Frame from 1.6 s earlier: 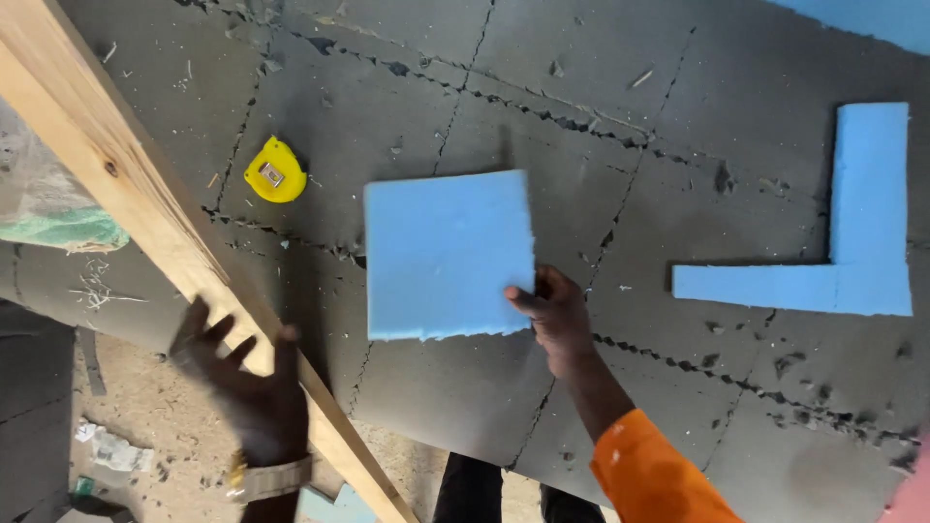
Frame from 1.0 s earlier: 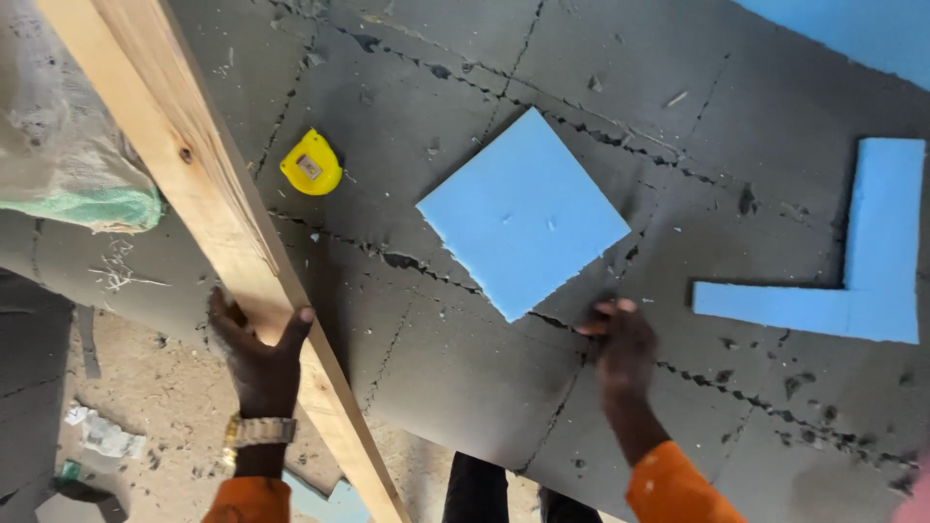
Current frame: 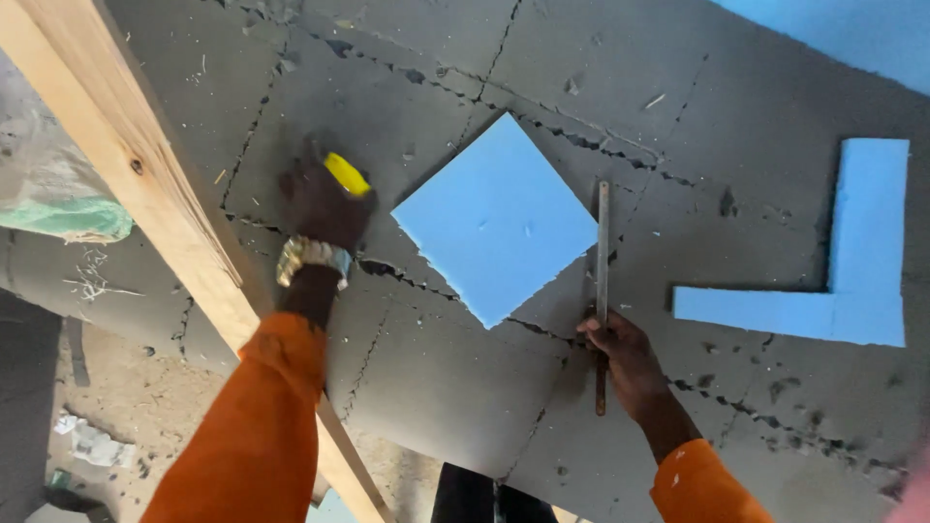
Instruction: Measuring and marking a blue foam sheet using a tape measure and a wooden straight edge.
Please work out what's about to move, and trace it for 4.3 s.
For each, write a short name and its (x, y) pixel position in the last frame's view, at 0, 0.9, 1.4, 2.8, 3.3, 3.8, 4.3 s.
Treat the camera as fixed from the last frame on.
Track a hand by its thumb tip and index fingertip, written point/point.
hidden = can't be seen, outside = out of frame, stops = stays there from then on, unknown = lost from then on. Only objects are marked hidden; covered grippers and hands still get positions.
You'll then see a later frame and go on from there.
yellow tape measure: (343, 176) (429, 338) (375, 296) (390, 296) (379, 281) stops
thin metal hacksaw blade: (603, 298) (449, 224) (423, 161) (415, 167) (409, 168) (409, 169) (506, 267)
left hand: (369, 191)/(311, 140) (461, 308)/(458, 290) (384, 244)/(384, 250) (406, 232)/(406, 231) (401, 253)/(402, 238) (400, 233)/(403, 241) (401, 223)/(402, 231)
right hand: (590, 326)/(583, 332) (467, 272)/(481, 271) (432, 194)/(439, 197) (425, 200)/(433, 189) (428, 208)/(431, 198) (425, 204)/(436, 199) (534, 303)/(526, 285)

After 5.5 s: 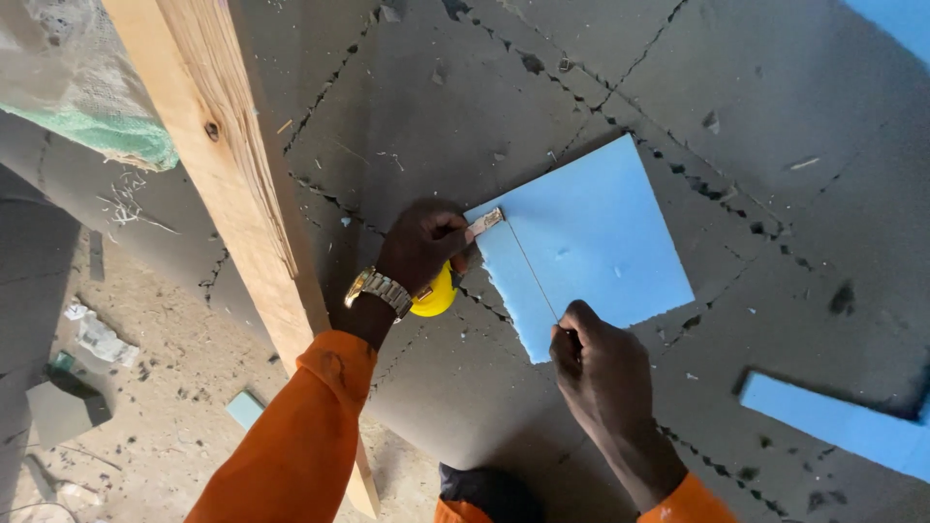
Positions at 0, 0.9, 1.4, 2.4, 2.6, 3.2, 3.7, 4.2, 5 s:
yellow tape measure: (432, 292) (464, 382) (477, 389) (478, 389) (479, 389) (477, 344) (450, 324) (453, 309) (442, 306)
thin metal hacksaw blade: (551, 308) (596, 370) (595, 405) (598, 406) (596, 415) (632, 339) (583, 232) (561, 200) (561, 195)
left hand: (470, 230)/(470, 237) (504, 325)/(504, 330) (512, 332)/(509, 341) (514, 330)/(511, 340) (513, 332)/(513, 343) (518, 278)/(520, 284) (492, 269)/(491, 269) (477, 245)/(474, 243) (477, 256)/(480, 249)
right hand: (560, 336)/(564, 347) (614, 407)/(615, 418) (615, 447)/(618, 457) (621, 452)/(618, 465) (611, 460)/(614, 474) (611, 356)/(613, 339) (550, 243)/(547, 241) (546, 226)/(553, 222) (539, 225)/(555, 216)

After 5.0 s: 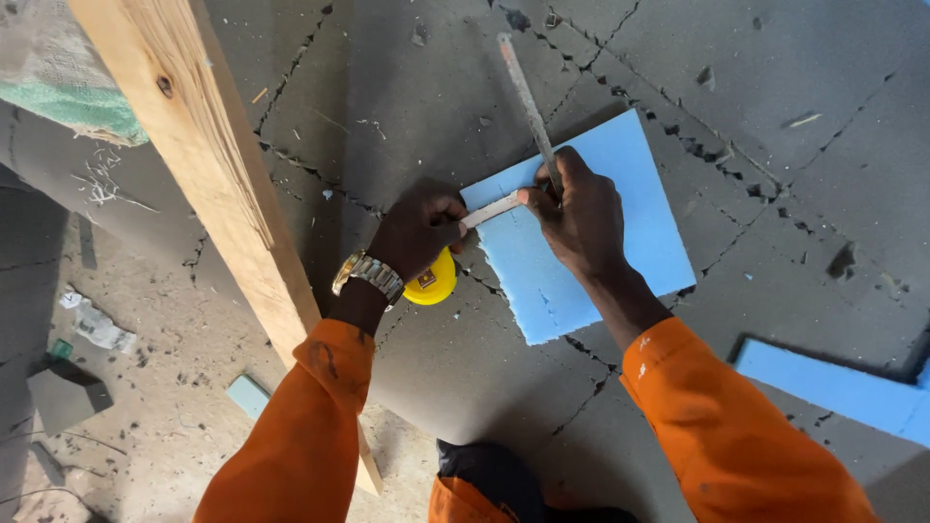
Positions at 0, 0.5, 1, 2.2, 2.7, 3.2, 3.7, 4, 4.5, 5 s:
yellow tape measure: (429, 279) (459, 273) (457, 268) (458, 272) (457, 270) (485, 373) stops
thin metal hacksaw blade: (549, 160) (556, 154) (603, 259) (588, 285) (592, 289) (613, 336) (621, 371) (621, 377) (630, 396) (636, 409)
left hand: (463, 227)/(467, 220) (495, 185)/(460, 219) (492, 190)/(461, 218) (486, 198)/(463, 224) (483, 200)/(464, 224) (526, 312)/(503, 326) (524, 307)/(503, 320) (523, 310)/(493, 328) stops
right hand: (527, 193)/(543, 183) (525, 184)/(545, 176) (600, 290)/(608, 249) (605, 319)/(608, 339) (610, 328)/(614, 352) (625, 361)/(633, 386) (631, 395)/(636, 413) (631, 398)/(643, 423) (650, 436)/(669, 469) (660, 455)/(681, 487)

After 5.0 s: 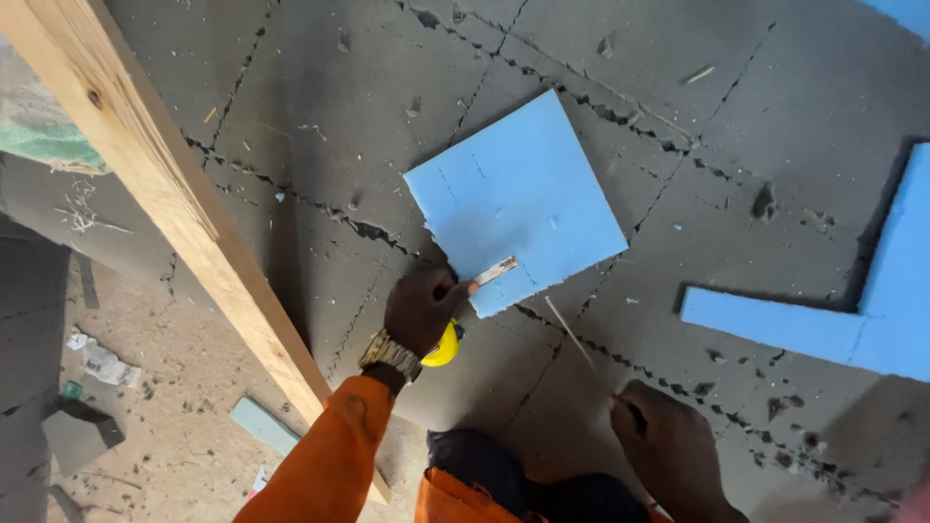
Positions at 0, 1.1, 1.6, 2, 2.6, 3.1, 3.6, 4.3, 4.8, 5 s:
yellow tape measure: (440, 344) (444, 244) (443, 242) (443, 242) (443, 242) (445, 242) (449, 300) (485, 348) stops
thin metal hacksaw blade: (590, 363) (528, 109) (569, 225) (555, 221) (557, 225) (557, 225) (595, 276) (607, 315) (606, 324) (605, 328)
left hand: (473, 285)/(444, 307) (452, 174)/(445, 193) (456, 176)/(448, 187) (458, 172)/(445, 192) (453, 175)/(445, 192) (454, 173)/(446, 189) (492, 234)/(471, 253) (509, 280)/(483, 300) (509, 278)/(485, 298) (510, 279)/(487, 292)
right hand: (616, 403)/(637, 430) (499, 150)/(507, 148) (571, 261)/(574, 234) (568, 247)/(572, 266) (577, 246)/(574, 265) (575, 245)/(576, 265) (607, 312)/(624, 333) (617, 343)/(632, 364) (615, 349)/(635, 374) (618, 356)/(631, 376)

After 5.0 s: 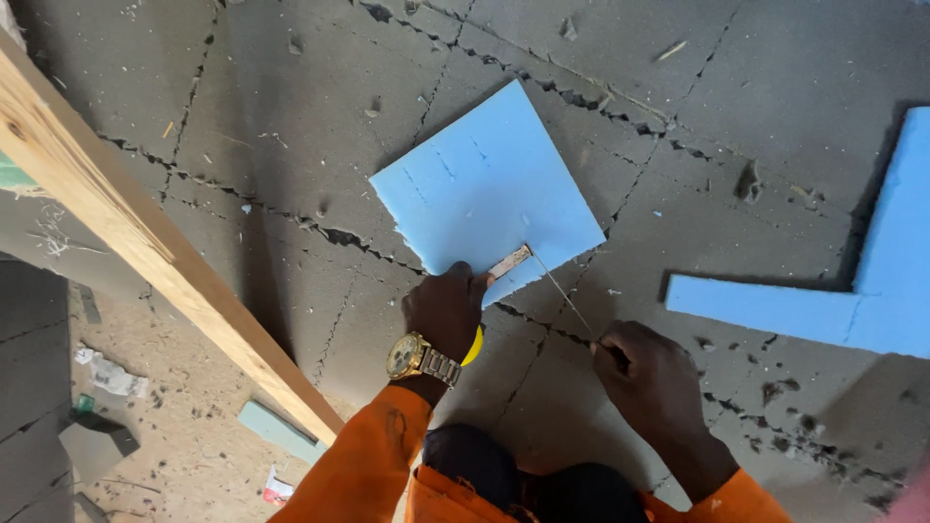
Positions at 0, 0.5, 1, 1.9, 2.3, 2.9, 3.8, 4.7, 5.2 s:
yellow tape measure: (469, 346) (473, 345) (473, 344) (463, 345) (438, 228) (439, 225) (442, 228) (491, 330) (500, 336)
thin metal hacksaw blade: (584, 323) (586, 324) (585, 323) (597, 340) (608, 320) (571, 224) (572, 217) (622, 293) (619, 314)
left hand: (488, 276)/(466, 291) (493, 277)/(467, 293) (492, 275)/(468, 288) (491, 275)/(465, 297) (465, 152)/(441, 181) (455, 159)/(450, 173) (458, 155)/(450, 172) (520, 261)/(491, 288) (517, 262)/(499, 281)
right hand: (598, 350)/(612, 371) (599, 351)/(608, 369) (599, 349)/(606, 369) (624, 387)/(630, 406) (615, 351)/(624, 373) (588, 247)/(587, 270) (590, 236)/(590, 259) (638, 335)/(645, 354) (629, 340)/(641, 358)

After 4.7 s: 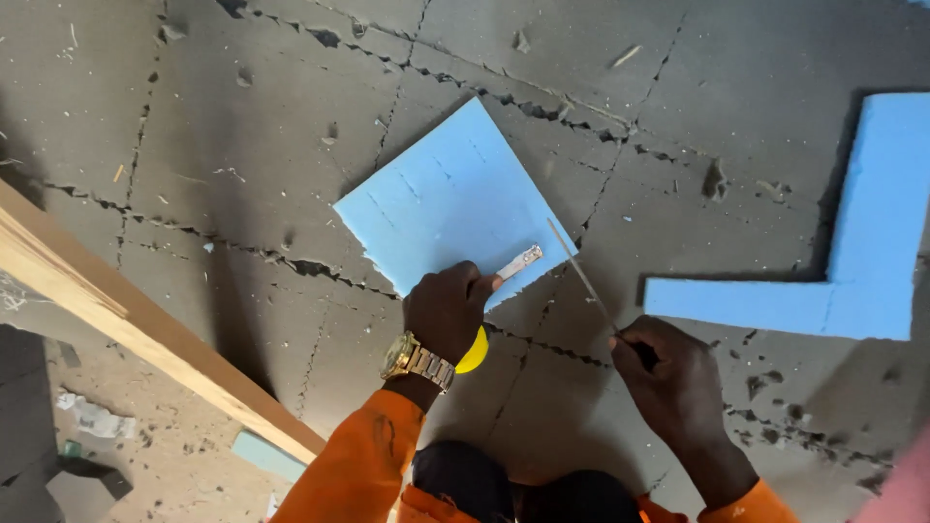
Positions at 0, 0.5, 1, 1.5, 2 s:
yellow tape measure: (471, 350) (481, 354) (481, 350) (473, 353) (321, 318)
thin metal hacksaw blade: (599, 302) (597, 324) (605, 337) (603, 340) (576, 294)
left hand: (495, 277)/(468, 307) (492, 277)/(476, 298) (496, 275)/(478, 293) (492, 281)/(478, 295) (295, 245)/(305, 251)
right hand: (618, 344)/(626, 362) (609, 349)/(623, 367) (634, 373)/(648, 390) (637, 385)/(642, 397) (576, 319)/(583, 312)

